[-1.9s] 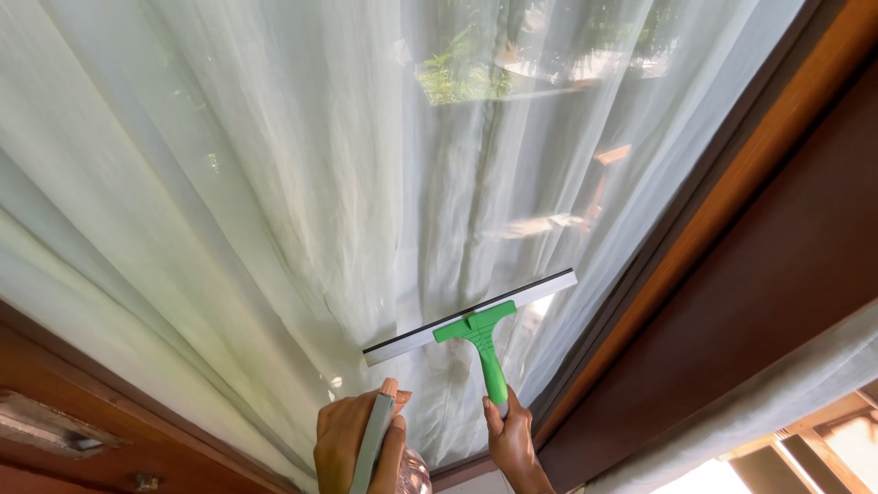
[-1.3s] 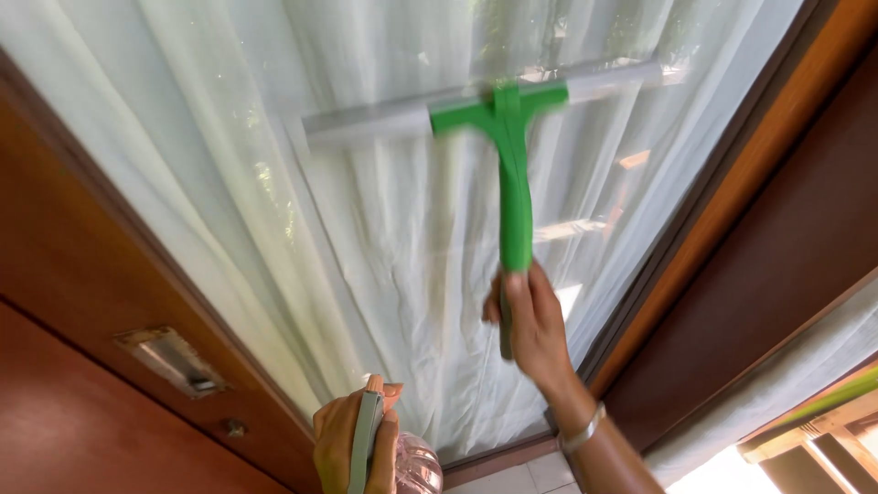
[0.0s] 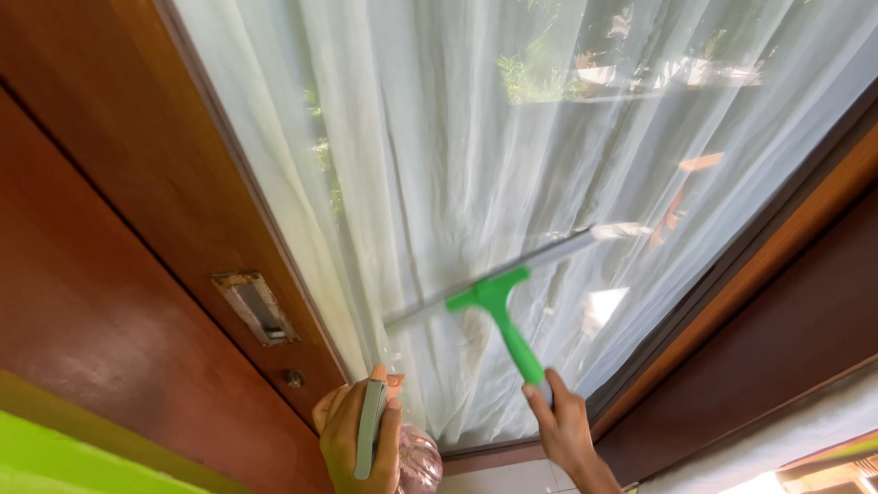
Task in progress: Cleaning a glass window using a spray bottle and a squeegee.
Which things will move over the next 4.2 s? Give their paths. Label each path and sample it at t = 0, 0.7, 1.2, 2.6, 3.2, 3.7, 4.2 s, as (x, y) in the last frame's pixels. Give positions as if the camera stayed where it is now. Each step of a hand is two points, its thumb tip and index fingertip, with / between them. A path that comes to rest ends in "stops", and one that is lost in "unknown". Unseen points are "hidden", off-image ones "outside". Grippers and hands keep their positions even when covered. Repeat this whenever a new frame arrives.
green squeegee: (503, 321) (428, 66) (437, 311) (417, 356) (485, 381) (600, 182) (544, 282)
pink spray bottle with grey trigger: (398, 442) (375, 457) (378, 445) (403, 459) (433, 460) (442, 446) (464, 436)
left hand: (396, 409)/(398, 386) (367, 416)/(373, 412) (376, 414)/(375, 391) (393, 420)/(395, 403) (423, 424)/(423, 404) (439, 406)/(442, 391) (470, 397)/(476, 384)
right hand: (526, 385)/(532, 381) (423, 165)/(429, 198) (458, 355)/(472, 360) (462, 388)/(484, 380) (535, 418)/(554, 412) (588, 280)/(578, 287) (543, 333)/(547, 332)

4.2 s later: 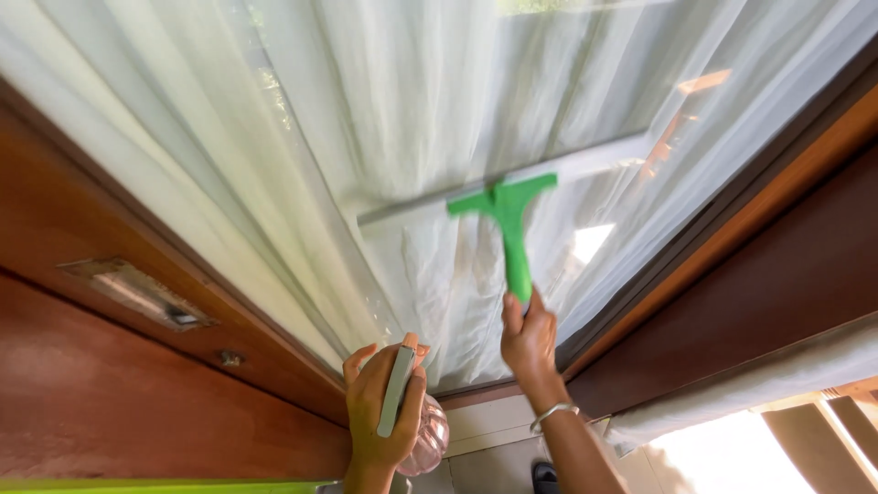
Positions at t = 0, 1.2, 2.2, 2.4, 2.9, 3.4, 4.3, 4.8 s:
green squeegee: (512, 233) (565, 173) (574, 299) (609, 219) (648, 161) (563, 299) (598, 252) (547, 320)
pink spray bottle with grey trigger: (412, 416) (459, 391) (499, 381) (509, 381) (510, 358) (495, 363) (463, 387) (461, 372)
left hand: (419, 373)/(427, 358) (467, 356)/(475, 346) (507, 352)/(513, 342) (518, 349)/(525, 329) (519, 329)/(526, 312) (504, 341)/(511, 326) (473, 373)/(480, 360) unknown
right hand: (509, 291)/(516, 288) (577, 246)/(580, 260) (577, 356)/(582, 360) (610, 290)/(615, 294) (630, 230)/(612, 259) (549, 336)/(535, 359) (580, 308)/(565, 326) (528, 354)/(518, 369)

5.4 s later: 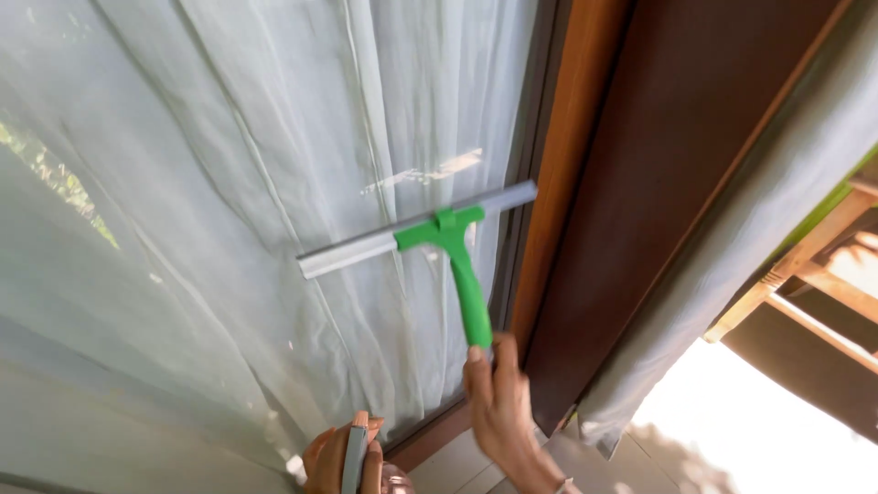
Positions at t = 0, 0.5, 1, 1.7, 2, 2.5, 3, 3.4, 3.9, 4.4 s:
green squeegee: (458, 258) (473, 204) (473, 298) (473, 340) (468, 321) (468, 384) (466, 394) (381, 221) (395, 246) (440, 334)
pink spray bottle with grey trigger: (370, 469) (414, 472) (405, 480) outside outside outside outside outside outside outside
left hand: (373, 452)/(376, 433) (419, 475)/(430, 455) (414, 474)/(414, 451) outside outside outside/(381, 490) outside outside (350, 492)/(352, 467) outside/(299, 467)
right hand: (475, 349)/(473, 351) (488, 294)/(484, 312) (468, 368)/(465, 390) (476, 421)/(465, 430) (464, 388)/(458, 416) (455, 437)/(446, 472) (473, 455)/(460, 474) (420, 325)/(417, 322) (422, 331)/(435, 338) (467, 399)/(478, 387)

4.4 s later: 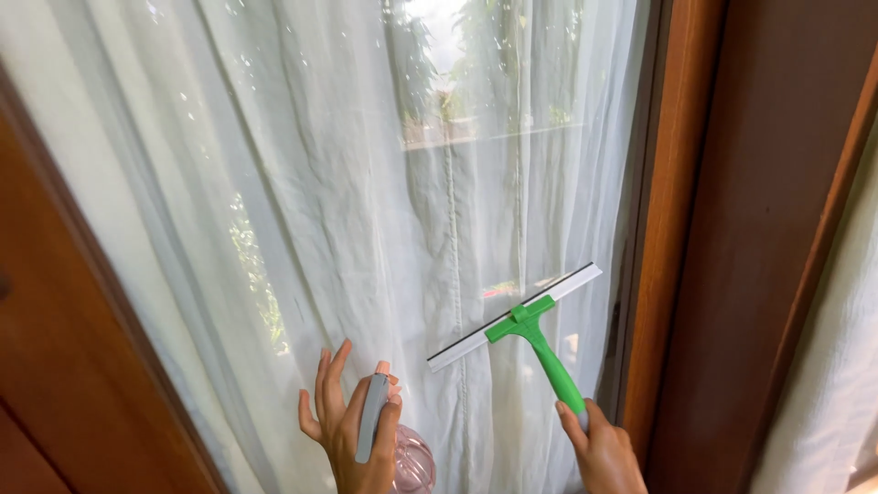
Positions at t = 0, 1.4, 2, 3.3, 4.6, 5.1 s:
green squeegee: (538, 344) (472, 265) outside (408, 332) (376, 386) (434, 424)
pink spray bottle with grey trigger: (395, 440) (389, 414) (402, 392) outside outside outside
left hand: (396, 405)/(404, 390) (402, 411)/(412, 387) (410, 398)/(417, 374) (373, 483)/(381, 448) outside outside
right hand: (562, 413)/(575, 414) (500, 328)/(509, 353) (372, 22)/(384, 73) (457, 392)/(488, 390) (435, 431)/(457, 411) (492, 473)/(512, 471)

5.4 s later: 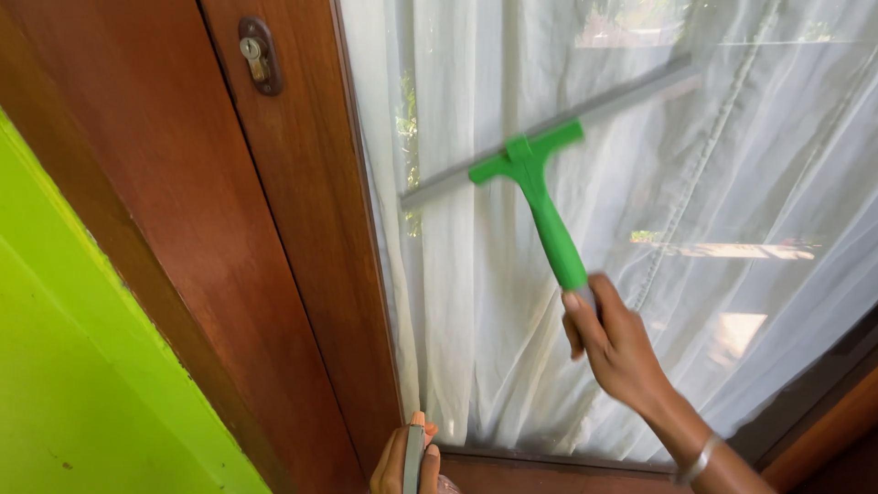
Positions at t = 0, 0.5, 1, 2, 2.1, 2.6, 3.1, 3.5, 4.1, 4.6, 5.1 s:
green squeegee: (536, 196) (488, 269) (492, 387) (480, 380) (474, 389) (468, 421) (445, 444) (471, 453) (549, 467) (607, 295) (580, 420)
pink spray bottle with grey trigger: (421, 464) (415, 470) (404, 492) (406, 489) (405, 488) (413, 482) (420, 482) (414, 484) (418, 481) (412, 475) (406, 478)
left hand: (429, 457)/(428, 427) (424, 471)/(429, 456) outside/(418, 475) (411, 457)/(407, 430) (410, 454)/(406, 422) (416, 451)/(420, 413) (418, 448)/(422, 419) (410, 450)/(388, 391) (418, 443)/(422, 411) (411, 436)/(423, 425) (405, 443)/(414, 425)
right hand: (568, 299)/(568, 315) (518, 346)/(531, 347) (541, 448)/(559, 437) (516, 435)/(534, 430) (516, 442)/(534, 438) (512, 463)/(532, 453) (502, 486)/(524, 468) (533, 488)/(554, 463) outside (615, 389)/(611, 398) (579, 478)/(593, 475)

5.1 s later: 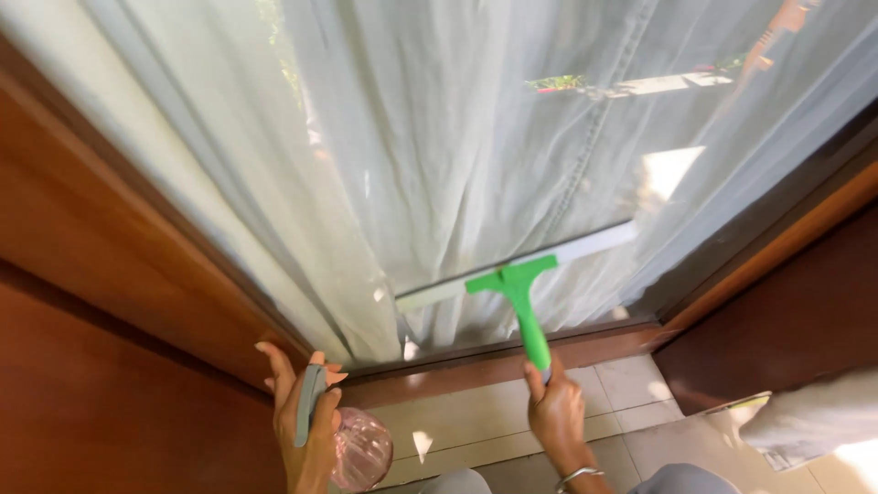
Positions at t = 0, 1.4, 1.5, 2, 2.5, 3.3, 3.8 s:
green squeegee: (523, 307) (555, 333) (547, 347) (565, 356) (616, 277) (567, 362) (559, 365)
pink spray bottle with grey trigger: (343, 432) (337, 425) (337, 425) (426, 424) (511, 418) (514, 432) (508, 440)
left hand: (333, 396)/(340, 372) (326, 393)/(336, 382) (327, 394)/(337, 381) (424, 396)/(426, 371) (512, 388)/(508, 351) (509, 403)/(508, 377) (499, 411)/(495, 386)
right hand: (527, 365)/(540, 356) (558, 385)/(557, 398) (551, 399)/(550, 410) (567, 414)/(565, 436) (612, 343)/(604, 367) (570, 410)/(569, 441) (560, 414)/(557, 435)

